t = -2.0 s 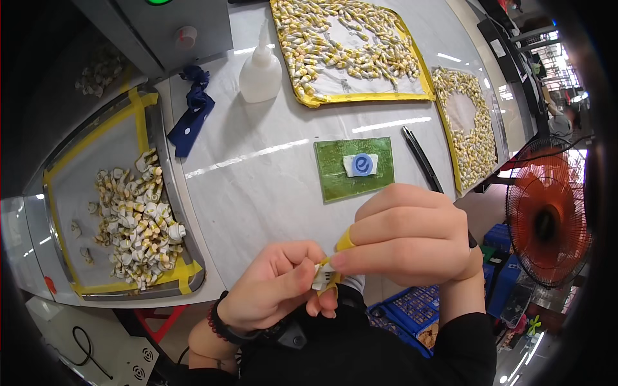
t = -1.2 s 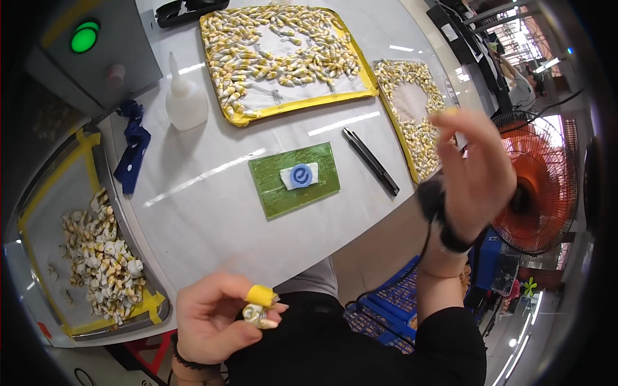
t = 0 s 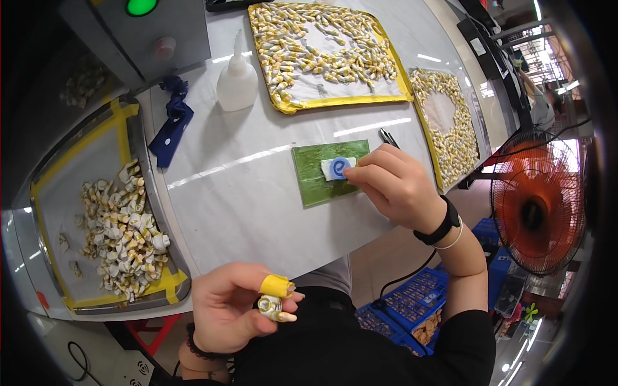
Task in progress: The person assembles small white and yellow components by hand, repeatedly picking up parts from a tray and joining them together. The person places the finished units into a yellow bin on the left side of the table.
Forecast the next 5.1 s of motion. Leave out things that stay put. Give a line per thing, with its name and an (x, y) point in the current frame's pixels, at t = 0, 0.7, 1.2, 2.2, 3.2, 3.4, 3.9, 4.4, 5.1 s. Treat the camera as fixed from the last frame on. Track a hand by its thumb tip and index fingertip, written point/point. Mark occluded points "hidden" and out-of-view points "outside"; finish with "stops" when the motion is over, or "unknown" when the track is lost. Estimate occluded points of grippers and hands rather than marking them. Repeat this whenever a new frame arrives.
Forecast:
white and yellow figurine torso: (269, 306) (300, 304) (312, 308) (308, 303) hidden hidden hidden hidden hidden
white and yellow figurine arm: (284, 317) (324, 309) (333, 313) (321, 318) hidden hidden hidden hidden hidden
white and yellow figurine arm: (346, 173) (326, 286) (322, 296) (311, 306) hidden hidden hidden hidden hidden
white and yellow figurine torso: hidden hidden hidden hidden hidden (67, 325) (261, 285) (259, 288) (301, 275)
white and yellow figurine arm: hidden hidden hidden hidden hidden hidden hidden (351, 174) (331, 266)
left hand: (273, 323)/(275, 285) (316, 312)/(293, 288) (327, 316)/(305, 300) (313, 321)/(310, 293) (37, 111)/(41, 101) (64, 347)/(79, 300) (250, 294)/(286, 270) (232, 299)/(278, 261) (280, 262)/(313, 249)
right hand: (365, 181)/(354, 173) (332, 282)/(335, 275) (326, 294)/(333, 290) (321, 324)/(321, 306) (429, 178)/(434, 162) (394, 85)/(396, 77) (384, 109)/(377, 102) (372, 176)/(362, 168) (355, 239)/(351, 238)

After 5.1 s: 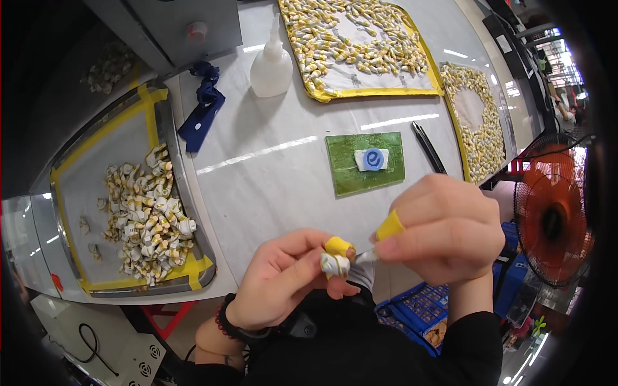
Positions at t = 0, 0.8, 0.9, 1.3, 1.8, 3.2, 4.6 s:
white and yellow figurine torso: (334, 264) (259, 159) (259, 159) (287, 211) (340, 303) (366, 281) (288, 271)
white and yellow figurine arm: (366, 257) (445, 212) (448, 214) (446, 222) (444, 237) (380, 287) (293, 276)
left hand: (312, 250)/(345, 239) (288, 323)/(269, 282) (247, 326)/(215, 281) (264, 174)/(243, 161) (338, 317)/(324, 277) (364, 298)/(365, 263) (292, 294)/(279, 249)
right hand: (391, 230)/(389, 229) (444, 211)/(450, 203) (448, 212)/(454, 204) (446, 220)/(455, 214) (439, 234)/(450, 230) (393, 283)/(392, 275) (460, 155)/(453, 147)

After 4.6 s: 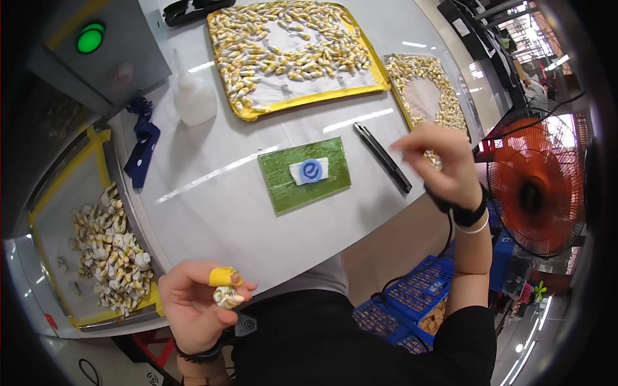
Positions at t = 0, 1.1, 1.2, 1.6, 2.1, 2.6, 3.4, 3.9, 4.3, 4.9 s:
white and yellow figurine torso: (225, 297) (255, 300) (267, 304) (288, 307) (300, 313) (302, 314) (282, 294) (299, 304) (198, 324) hidden
white and yellow figurine arm: (235, 300) (277, 302) (290, 306) (311, 310) (323, 315) (326, 317) (286, 313) (313, 318) (219, 333) hidden
white and yellow figurine arm: hidden (314, 189) (323, 253) (297, 296) (307, 300) (308, 304) (298, 307) (304, 308) (216, 326) hidden
left hand: (232, 319)/(223, 275) (279, 311)/(245, 284) (292, 317)/(254, 291) (307, 316)/(277, 301) (319, 320)/(288, 304) (314, 319)/(299, 303) (294, 300)/(269, 272) (299, 319)/(299, 297) (201, 328)/(181, 308) (69, 133)/(59, 116)
right hand: (413, 150)/(404, 143) (334, 202)/(329, 194) (335, 248)/(329, 238) (307, 292)/(300, 291) (312, 294)/(310, 295) (312, 297)/(310, 298) (309, 301)/(304, 294) (308, 318)/(310, 304) (315, 322)/(303, 301) (388, 250)/(397, 239)

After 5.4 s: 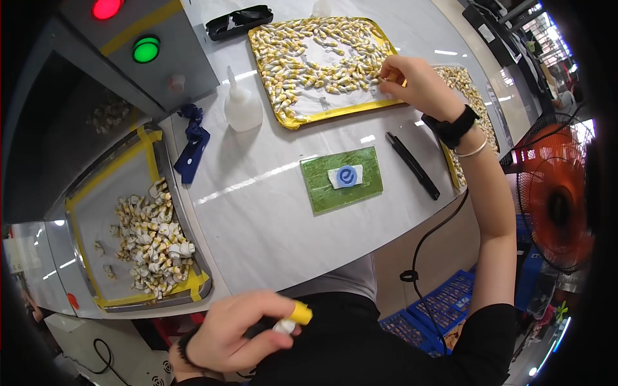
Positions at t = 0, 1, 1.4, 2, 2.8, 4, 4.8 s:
white and yellow figurine torso: (285, 327) (255, 258) (264, 264) (299, 286) (305, 290) (264, 289) (265, 285)
white and yellow figurine arm: hidden (350, 181) (347, 188) (299, 273) (315, 295) (281, 293) (284, 289)
white and yellow figurine arm: hidden hidden hidden hidden hidden (449, 83) (368, 199)
left hand: (295, 344)/(288, 315) (237, 262)/(254, 241) (245, 278)/(288, 240) (277, 272)/(305, 283) (320, 309)/(299, 277) (280, 300)/(259, 268) (279, 305)/(255, 265)
right hand: (387, 82)/(386, 75) (371, 182)/(361, 176) (360, 201)/(352, 193) (322, 263)/(306, 262) (334, 285)/(326, 278) (448, 89)/(450, 83) (383, 196)/(373, 186)

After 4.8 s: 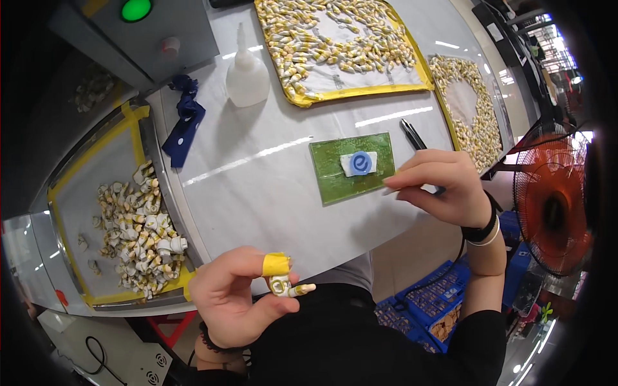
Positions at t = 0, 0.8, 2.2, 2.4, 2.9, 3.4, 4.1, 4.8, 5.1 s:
white and yellow figurine torso: (280, 286) (287, 294) (340, 310) (339, 313) (333, 289) (341, 298) (340, 305) (346, 300) (348, 307)
white and yellow figurine arm: (302, 289) (310, 298) (363, 317) (362, 321) (336, 310) (342, 321) (351, 322) (353, 320) (361, 324)
white and yellow figurine arm: (390, 189) (369, 185) (349, 302) (349, 304) (349, 305) (348, 311) (351, 313) (351, 310) (358, 315)
left hand: (299, 310)/(266, 260) (304, 322)/(271, 268) (350, 322)/(340, 301) (358, 325)/(334, 303) (320, 303)/(325, 264) (337, 302)/(334, 279) (347, 311)/(330, 300) (346, 312)/(332, 295) (351, 319)/(337, 304)
right hand: (405, 187)/(398, 176) (387, 192)/(383, 183) (353, 298)/(357, 295) (354, 299)/(356, 294) (357, 289)/(360, 293) (354, 297)/(357, 293) (352, 306)/(351, 295) (361, 307)/(363, 295) (362, 309)/(363, 300)

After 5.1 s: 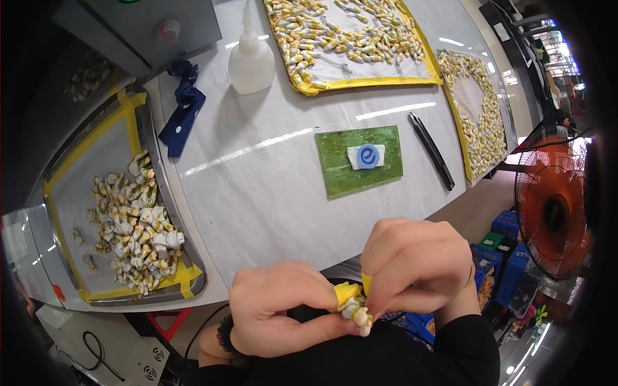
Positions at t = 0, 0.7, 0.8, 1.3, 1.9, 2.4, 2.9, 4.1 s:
white and yellow figurine torso: (351, 308) (353, 308) (355, 309) (114, 265) hidden hidden hidden hidden
white and yellow figurine arm: (365, 326) (369, 325) (372, 326) (127, 272) hidden hidden hidden hidden
white and yellow figurine arm: (361, 317) (366, 315) (369, 315) (126, 264) hidden hidden hidden hidden
white and yellow figurine torso: hidden hidden hidden hidden hidden hidden (280, 281) (298, 270)
white and yellow figurine arm: hidden hidden hidden hidden hidden (410, 57) (408, 81) (394, 233)
left hand: (354, 320)/(340, 305) (355, 314)/(341, 306) (355, 315)/(340, 306) (122, 279)/(104, 269) (55, 106)/(57, 94) outside (283, 297)/(289, 246) (286, 276)/(316, 245)
right hand: (366, 311)/(368, 302) (367, 310)/(366, 305) (365, 311)/(366, 307) (400, 307)/(404, 275) (460, 211)/(471, 191) (423, 59)/(418, 51) (425, 95)/(415, 87) (396, 235)/(396, 218)

